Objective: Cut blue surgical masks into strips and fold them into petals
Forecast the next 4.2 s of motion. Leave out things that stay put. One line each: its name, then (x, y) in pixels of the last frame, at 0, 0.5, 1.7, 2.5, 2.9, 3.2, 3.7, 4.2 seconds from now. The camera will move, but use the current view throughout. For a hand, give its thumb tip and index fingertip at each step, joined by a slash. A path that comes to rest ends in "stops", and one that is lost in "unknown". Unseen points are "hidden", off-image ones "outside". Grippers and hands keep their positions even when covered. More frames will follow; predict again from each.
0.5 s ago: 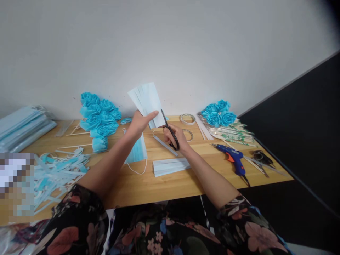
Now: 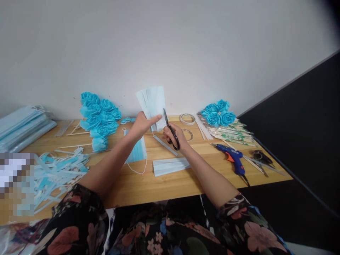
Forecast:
light blue pleated mask sheet: (154, 106) (154, 107) (153, 108) (154, 108) (158, 112) stops

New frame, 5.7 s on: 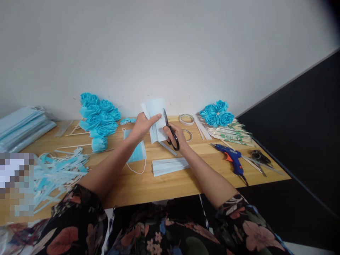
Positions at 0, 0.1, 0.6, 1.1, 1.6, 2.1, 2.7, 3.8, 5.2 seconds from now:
light blue pleated mask sheet: (156, 120) (156, 120) (156, 120) (156, 120) (154, 122) (157, 126) (156, 127) (158, 128) (159, 131)

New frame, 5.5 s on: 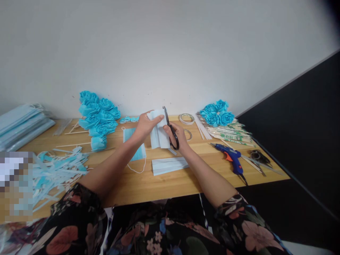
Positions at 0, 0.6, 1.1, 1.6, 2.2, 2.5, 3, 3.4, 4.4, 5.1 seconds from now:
light blue pleated mask sheet: (159, 130) (159, 129) (158, 129) (158, 131) (157, 132) (157, 132) (165, 123) (190, 109) (179, 119) (190, 113)
black scissors: (169, 127) (170, 127) (170, 127) (171, 127) (170, 127) (170, 126) (179, 125) (199, 124) (190, 124) (200, 122)
narrow white mask edge strip: (173, 152) (173, 152) (173, 152) (173, 152) (173, 152) (173, 152) (173, 152) (173, 152) (21, 168) hidden
narrow mask edge strip with ear loop: hidden hidden hidden hidden hidden hidden hidden (166, 135) (47, 152) hidden
left hand: (165, 116)/(160, 117) (164, 116)/(161, 116) (165, 115)/(160, 116) (166, 118)/(160, 120) (166, 119)/(160, 120) (166, 119)/(160, 120) (157, 108)/(161, 114) (163, 138)/(168, 126) (34, 148)/(26, 147) (176, 142)/(178, 138)
right hand: (162, 125)/(167, 132) (163, 124)/(167, 133) (164, 125)/(165, 130) (165, 124)/(167, 131) (164, 124)/(167, 131) (164, 124)/(167, 132) (167, 125)/(172, 130) (193, 112)/(196, 122) (180, 117)/(187, 125) (193, 110)/(196, 121)

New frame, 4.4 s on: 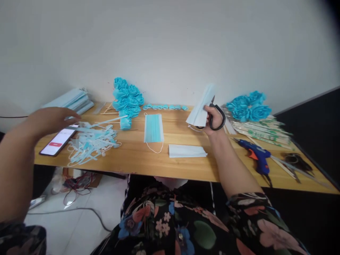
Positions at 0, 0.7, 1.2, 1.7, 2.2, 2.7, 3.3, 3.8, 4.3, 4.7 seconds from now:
light blue pleated mask sheet: (201, 107) (215, 102) (213, 103) (184, 110) (183, 110) (181, 109) (177, 105) (177, 102) (183, 99) (187, 106)
black scissors: (213, 113) (226, 112) (224, 111) (199, 114) (199, 113) (200, 113) (192, 120) (196, 116) (200, 113) (202, 112)
left hand: (84, 119)/(78, 119) (194, 131)/(197, 129) (202, 116)/(204, 114) (186, 106)/(185, 109) (183, 104)/(181, 109) unknown
right hand: (204, 105)/(210, 114) (220, 98)/(221, 111) (215, 100)/(216, 112) (188, 111)/(191, 117) (193, 105)/(193, 118) (190, 108)/(194, 114) (182, 114)/(188, 124) (186, 112)/(191, 123) (190, 107)/(194, 118) (193, 106)/(195, 118)

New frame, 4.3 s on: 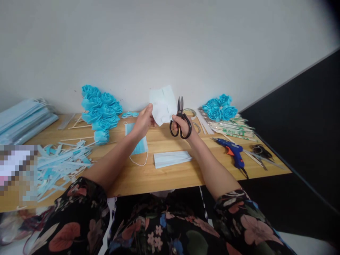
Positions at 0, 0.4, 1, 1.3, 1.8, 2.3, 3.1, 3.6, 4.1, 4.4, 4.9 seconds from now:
light blue pleated mask sheet: (163, 106) (167, 112) (167, 112) (167, 112) (163, 109) (160, 105) (164, 120) (160, 118) (163, 114) (166, 113) (164, 108)
black scissors: (180, 118) (182, 117) (183, 117) (186, 117) (180, 120) (185, 114) (186, 113) (180, 116) (183, 113) (186, 111) (186, 112)
left hand: (152, 101)/(156, 110) (162, 108)/(162, 111) (159, 108)/(157, 119) (157, 105)/(156, 116) (152, 103)/(158, 108) (154, 108)/(154, 107) (160, 107)/(153, 117) (151, 104)/(146, 115) (150, 101)/(160, 109) (167, 122)/(163, 119) (161, 117)/(158, 116)
right hand: (170, 114)/(175, 124) (173, 113)/(176, 123) (174, 113)/(178, 125) (177, 112)/(181, 123) (170, 120)/(175, 129) (187, 103)/(179, 109) (175, 114)/(177, 109) (169, 117)/(171, 110) (171, 114)/(175, 107) (176, 112)/(180, 105) (175, 113)/(179, 105)

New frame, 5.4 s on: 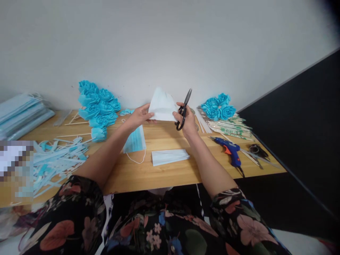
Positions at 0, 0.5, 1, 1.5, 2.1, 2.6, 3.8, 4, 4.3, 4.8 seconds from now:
light blue pleated mask sheet: (162, 106) (152, 103) (161, 111) (164, 118) (162, 119) (165, 119) (167, 120) (166, 117) (166, 116) (166, 129)
black scissors: (183, 110) (175, 118) (173, 132) stops
left hand: (157, 114)/(159, 107) (149, 107)/(148, 104) (157, 113)/(156, 111) (154, 115)/(154, 114) (151, 113)/(153, 113) (158, 118)/(158, 110) (165, 121)/(161, 121) (162, 113)/(157, 117) (161, 111)/(155, 117) (167, 122)/(162, 123)
right hand: (173, 112)/(176, 105) (172, 121)/(173, 114) (176, 108)/(169, 117) (174, 115)/(173, 115) (170, 113)/(174, 119) (177, 107)/(182, 118) (177, 108)/(177, 114) (180, 107)/(179, 113) (180, 106)/(178, 113) (164, 117)/(164, 116)

